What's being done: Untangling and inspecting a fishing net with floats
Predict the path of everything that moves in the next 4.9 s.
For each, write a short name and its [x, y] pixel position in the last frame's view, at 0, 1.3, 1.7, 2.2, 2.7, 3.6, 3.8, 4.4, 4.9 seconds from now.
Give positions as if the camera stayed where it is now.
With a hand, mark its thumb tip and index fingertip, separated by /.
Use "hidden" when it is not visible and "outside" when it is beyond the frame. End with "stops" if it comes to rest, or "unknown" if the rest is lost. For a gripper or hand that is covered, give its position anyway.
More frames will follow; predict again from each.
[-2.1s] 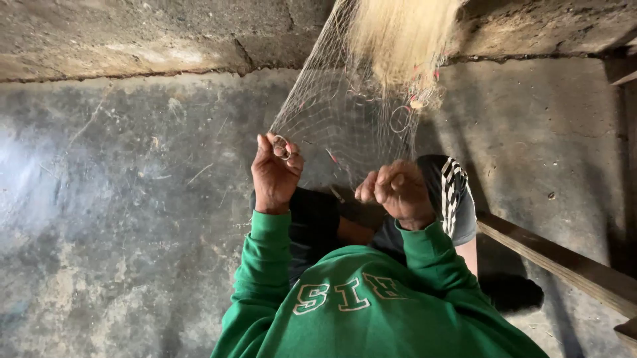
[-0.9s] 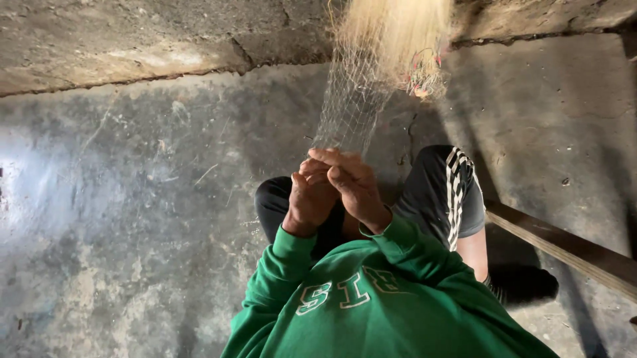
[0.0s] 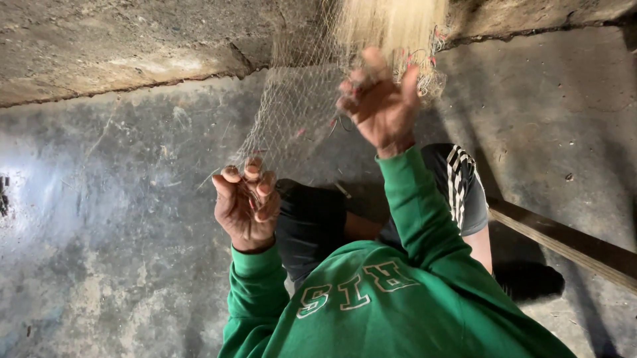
pale fishing net: [378, 50] [391, 43] [391, 31] outside outside outside outside outside outside
left hand: [217, 179]/[233, 179] [312, 126]/[329, 104] [279, 99]/[286, 104] [293, 68]/[297, 80] [271, 67]/[279, 75] [302, 62]/[304, 68] [365, 52]/[347, 44] [384, 40]/[368, 33] [387, 31]/[376, 26]
right hand: [416, 70]/[371, 60] [336, 128]/[337, 119] [349, 118]/[349, 112] [364, 52]/[365, 49] [392, 36]/[393, 44] [374, 56]/[373, 44] [376, 47]/[380, 41] [396, 32]/[399, 32] [401, 18]/[401, 31]

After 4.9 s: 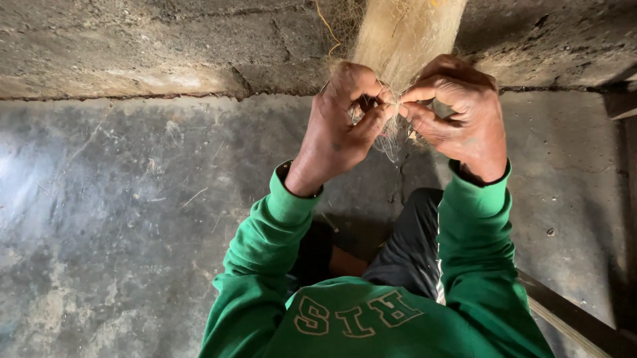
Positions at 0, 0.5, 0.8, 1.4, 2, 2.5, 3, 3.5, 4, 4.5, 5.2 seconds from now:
pale fishing net: [404, 55] [405, 54] [406, 55] [403, 67] stops
left hand: [388, 105]/[378, 101] [391, 97]/[376, 90] [392, 101]/[380, 84] [394, 104]/[375, 78] [398, 105]/[404, 100] [402, 108]/[400, 93] [399, 108]/[399, 98] [399, 104]/[402, 101] [395, 106]/[391, 99] [396, 104]/[398, 102] [393, 106]/[383, 117]
right hand: [403, 92]/[401, 104] [395, 97]/[403, 100] [416, 94]/[408, 104] [423, 99]/[421, 100] [411, 96]/[419, 105] [431, 105]/[423, 107] [427, 104]/[423, 106] [417, 106]/[416, 109] [419, 107]/[419, 107] [419, 107]/[420, 109] [408, 101]/[418, 101]

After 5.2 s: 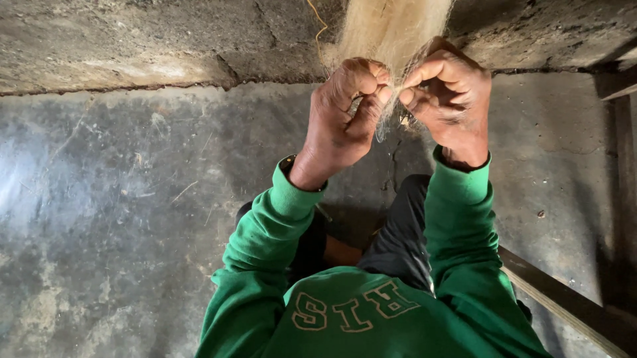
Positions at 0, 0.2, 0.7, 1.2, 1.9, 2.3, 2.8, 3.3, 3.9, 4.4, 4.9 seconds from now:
left hand: [382, 89]/[371, 101] [378, 89]/[372, 101] [390, 96]/[381, 93] [395, 92]/[390, 84] [394, 88]/[390, 77] [393, 91]/[392, 83] [378, 87]/[388, 88] [389, 83]/[365, 95] [385, 84]/[381, 89] [388, 82]/[387, 86] [396, 83]/[396, 85]
right hand: [398, 84]/[408, 83] [390, 88]/[402, 79] [405, 94]/[410, 87] [403, 85]/[407, 86] [405, 79]/[407, 86] [407, 78]/[410, 90] [430, 101]/[411, 90] [395, 83]/[404, 82] [404, 68]/[407, 79] [410, 74]/[413, 81] [426, 72]/[424, 85]

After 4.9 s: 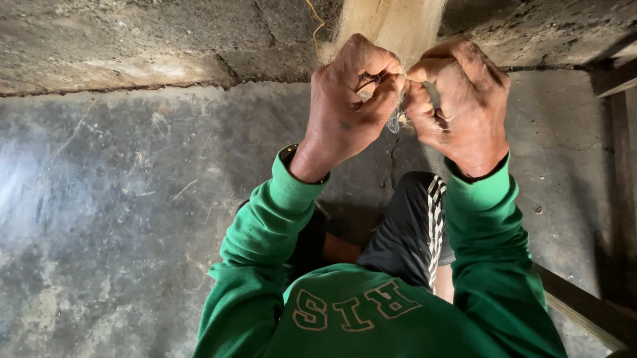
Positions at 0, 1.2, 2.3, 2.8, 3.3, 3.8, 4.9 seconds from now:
pale fishing net: [392, 38] [391, 33] [390, 33] [389, 36] [392, 38] [387, 41] [387, 50]
left hand: [390, 77]/[390, 79] [391, 75]/[389, 77] [397, 74]/[395, 71] [393, 84]/[391, 70] [392, 77]/[388, 65] [384, 88]/[388, 85] [393, 99]/[371, 87]
right hand: [420, 66]/[417, 78] [426, 68]/[415, 75] [432, 78]/[420, 78] [405, 68]/[419, 76] [417, 73]/[415, 82] [421, 88]/[416, 88] [408, 88]/[406, 78]

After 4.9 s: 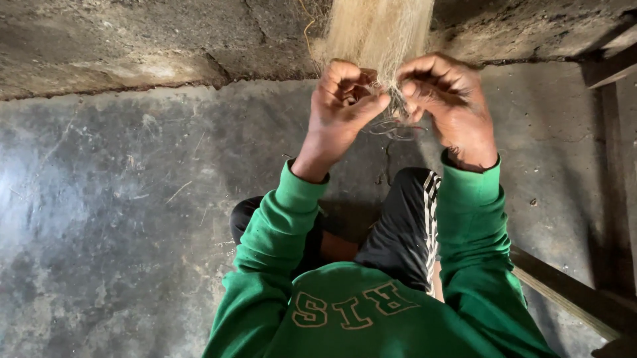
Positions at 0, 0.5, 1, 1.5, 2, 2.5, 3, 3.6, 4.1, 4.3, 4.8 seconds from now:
pale fishing net: [380, 48] [378, 44] [377, 40] [379, 37] [378, 37] [377, 33] [376, 29] [378, 25] stops
left hand: [387, 97]/[365, 85] [388, 89]/[371, 85] [387, 86]/[381, 87] [387, 78]/[378, 75] [389, 83]/[380, 81] [385, 78]/[382, 77] [384, 81]/[373, 87] [381, 75]/[375, 84] [381, 79]/[371, 75] [383, 79]/[378, 72] [376, 78]/[372, 74]
right hand: [402, 85]/[400, 75] [399, 87]/[407, 80] [398, 79]/[403, 83] [391, 92]/[400, 90] [398, 77]/[404, 81] [399, 77]/[407, 79] [429, 83]/[414, 76] [395, 71]/[404, 79] [428, 77]/[409, 78] [426, 77]/[412, 76] [411, 63]/[413, 72]

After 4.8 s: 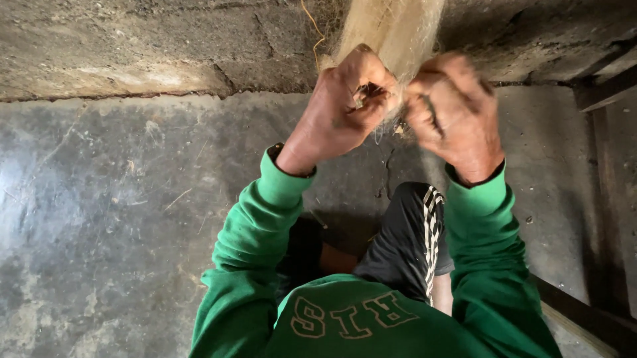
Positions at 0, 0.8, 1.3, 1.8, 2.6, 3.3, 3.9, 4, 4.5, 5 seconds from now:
left hand: [385, 94]/[383, 90] [393, 91]/[384, 94] [394, 90]/[390, 91] [392, 95]/[390, 91] [393, 98]/[391, 91] [402, 94]/[374, 90] [391, 90]/[388, 89] [392, 88]/[387, 90] [390, 88]/[382, 93] [384, 97]/[381, 97]
right hand: [419, 81]/[420, 89] [424, 88]/[414, 95] [435, 99]/[413, 99] [435, 107]/[418, 98] [429, 100]/[413, 100] [412, 84]/[420, 92] [422, 89]/[411, 95] [432, 101]/[411, 94] [398, 91]/[407, 94] [425, 101]/[406, 99]

